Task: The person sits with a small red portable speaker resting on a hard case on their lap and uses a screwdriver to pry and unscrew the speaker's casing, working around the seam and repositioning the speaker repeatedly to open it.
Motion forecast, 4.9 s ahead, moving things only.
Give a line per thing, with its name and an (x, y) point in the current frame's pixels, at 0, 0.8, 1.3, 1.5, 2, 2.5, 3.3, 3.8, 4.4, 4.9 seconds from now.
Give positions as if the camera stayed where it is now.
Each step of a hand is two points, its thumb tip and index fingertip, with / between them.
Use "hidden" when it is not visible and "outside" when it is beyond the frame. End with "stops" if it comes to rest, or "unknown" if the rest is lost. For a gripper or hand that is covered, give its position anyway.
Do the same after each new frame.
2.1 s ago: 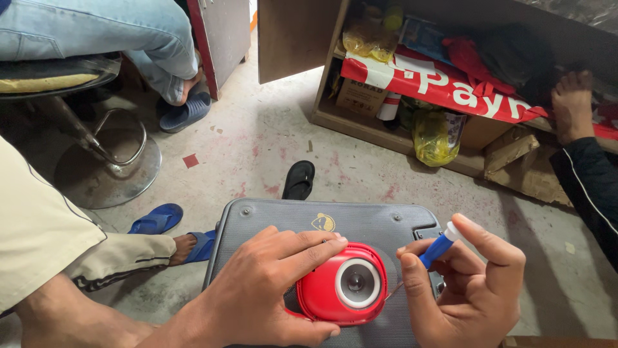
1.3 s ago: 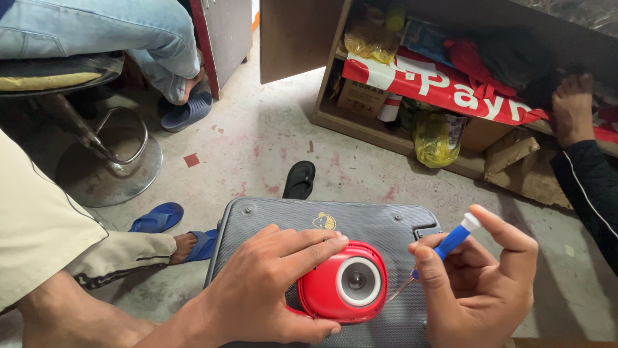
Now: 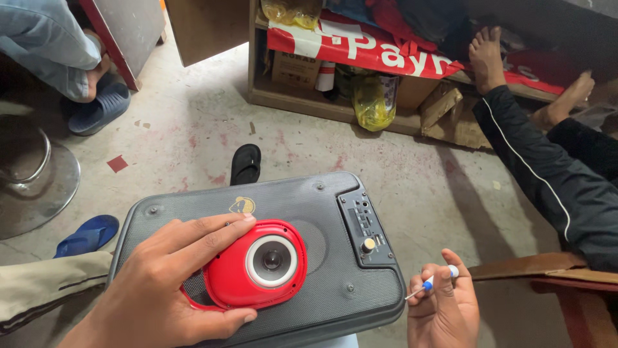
small red portable speaker: (254, 265) (257, 262) (259, 261) (259, 261) (260, 259) (260, 258) (262, 253) (263, 251) (264, 247) (267, 249)
blue and white screwdriver: (431, 284) (435, 277) (443, 271) (444, 270) (446, 272) (441, 271) (448, 266) (460, 283) (397, 234) (294, 232)
right hand: (448, 271)/(445, 255) (446, 272)/(455, 249) (448, 277)/(467, 245) (450, 279)/(471, 245) (448, 279)/(473, 246) (441, 265)/(467, 243) (447, 262)/(477, 250) (450, 274)/(508, 276) (385, 247)/(438, 215) (287, 245)/(322, 195)

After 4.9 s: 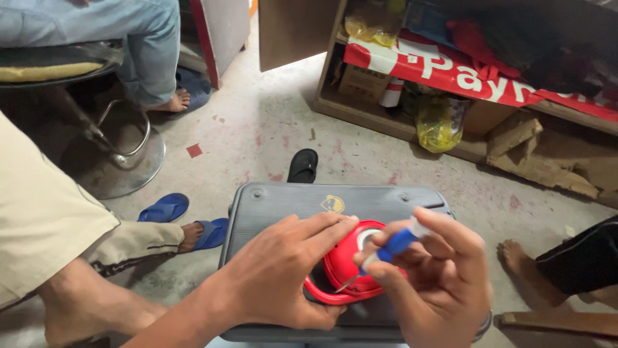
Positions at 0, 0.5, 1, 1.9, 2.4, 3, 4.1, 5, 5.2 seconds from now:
small red portable speaker: (350, 263) (357, 258) (356, 256) (351, 252) (348, 250) (345, 251) (349, 250) (347, 250) (351, 254)
blue and white screwdriver: (388, 250) (424, 270) (423, 280) (412, 274) (389, 271) (383, 276) (391, 272) (392, 264) (447, 253)
left hand: (335, 311)/(350, 222) (342, 311)/(351, 222) (338, 309)/(351, 222) (337, 304)/(346, 222) (336, 300)/(345, 222) (334, 298)/(342, 221) stops
right hand: (378, 264)/(430, 214) (410, 285)/(469, 243) (464, 261)/(417, 268) (443, 247)/(413, 255) (393, 272)/(404, 235) (376, 285)/(382, 255) (374, 264)/(415, 240) (380, 262)/(433, 227) (427, 250)/(505, 216)

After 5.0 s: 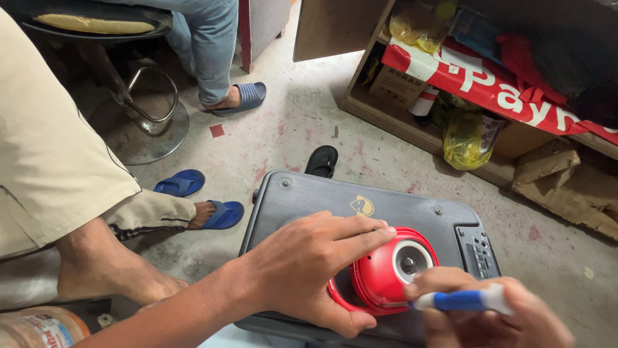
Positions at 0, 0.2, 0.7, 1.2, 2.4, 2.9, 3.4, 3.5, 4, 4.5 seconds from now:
small red portable speaker: (389, 270) (395, 276) (393, 282) (393, 275) (394, 285) (397, 291) (398, 283) (399, 282) (399, 279) (392, 262)
blue and white screwdriver: (452, 301) (529, 299) (526, 279) (454, 294) (470, 303) (469, 307) (472, 305) (474, 305) (473, 298) (453, 288)
left hand: (363, 322)/(390, 232) (364, 324)/(393, 233) (348, 312)/(397, 236) (348, 304)/(391, 230) (358, 299)/(366, 274) (350, 300)/(361, 282) (357, 308)/(351, 287) (363, 311)/(352, 288) (365, 293)/(354, 262) (361, 268)/(362, 239)
right hand: (431, 293)/(524, 264) (503, 290)/outside (522, 295)/(570, 251) (397, 314)/(433, 237) (421, 334)/(436, 286) (423, 339)/(438, 299) (431, 321)/(437, 280) (432, 318)/(437, 275) (440, 304)/(444, 261) (409, 303)/(438, 230)

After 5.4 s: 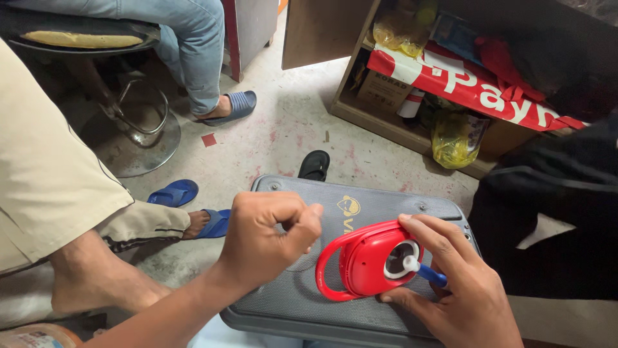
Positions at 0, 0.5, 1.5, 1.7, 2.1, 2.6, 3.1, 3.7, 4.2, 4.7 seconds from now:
small red portable speaker: (375, 259) (370, 258) (371, 261) (371, 262) (371, 260) (394, 240) (372, 237) (363, 240) stops
blue and white screwdriver: (426, 272) (422, 272) (418, 271) (417, 271) (418, 270) (448, 277) (418, 282) (411, 286) (410, 285) (398, 285)
left hand: (318, 210)/(302, 238) (303, 184)/(291, 201) (300, 185)/(306, 170) (305, 189)/(310, 171) (303, 189)/(312, 174) (345, 247)/(367, 201) (348, 259)/(371, 227) (338, 263)/(356, 223) (334, 259)/(355, 229) (337, 263)/(357, 240)
right hand: (381, 297)/(403, 217) (378, 300)/(401, 216) (373, 310)/(393, 228) (370, 316)/(394, 228) (373, 308)/(392, 229) (397, 281)/(421, 221) (373, 282)/(395, 223) (356, 294)/(388, 222) (354, 292)/(387, 224) (350, 288)/(386, 221)

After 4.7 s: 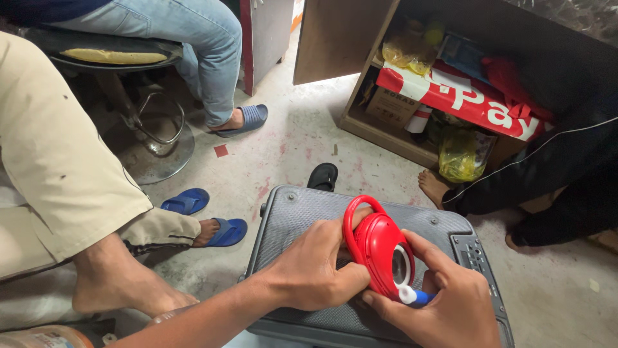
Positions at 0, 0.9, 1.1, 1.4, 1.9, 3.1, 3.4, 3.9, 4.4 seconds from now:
small red portable speaker: (380, 249) (379, 247) (379, 244) (383, 246) (389, 251) (388, 257) (372, 246) (370, 243) (366, 236)
blue and white screwdriver: (416, 297) (406, 270) (409, 267) (417, 258) (422, 261) (391, 245) (376, 238) (375, 237) (370, 239)
left hand: (361, 271)/(379, 249) (360, 281)/(376, 256) (363, 279)/(375, 250) (368, 281)/(388, 232) (362, 265)/(380, 213) (364, 279)/(390, 210) (365, 275)/(390, 209) (367, 273)/(389, 209) (361, 269)/(386, 213)
right hand: (368, 298)/(404, 232) (368, 286)/(389, 211) (370, 283)/(389, 209) (379, 284)/(394, 215) (378, 296)/(391, 217) (366, 287)/(394, 202) (372, 289)/(400, 203) (370, 288)/(399, 201) (358, 282)/(391, 189)

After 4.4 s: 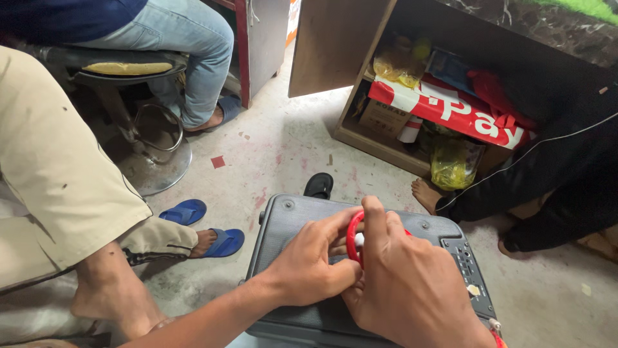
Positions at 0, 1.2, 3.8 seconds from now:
small red portable speaker: (355, 237) (365, 261) hidden
blue and white screwdriver: (359, 240) (412, 284) outside
left hand: (351, 268)/(374, 216) (365, 259)/(362, 243) unknown
right hand: (348, 280)/(378, 193) (381, 295)/(391, 233) outside

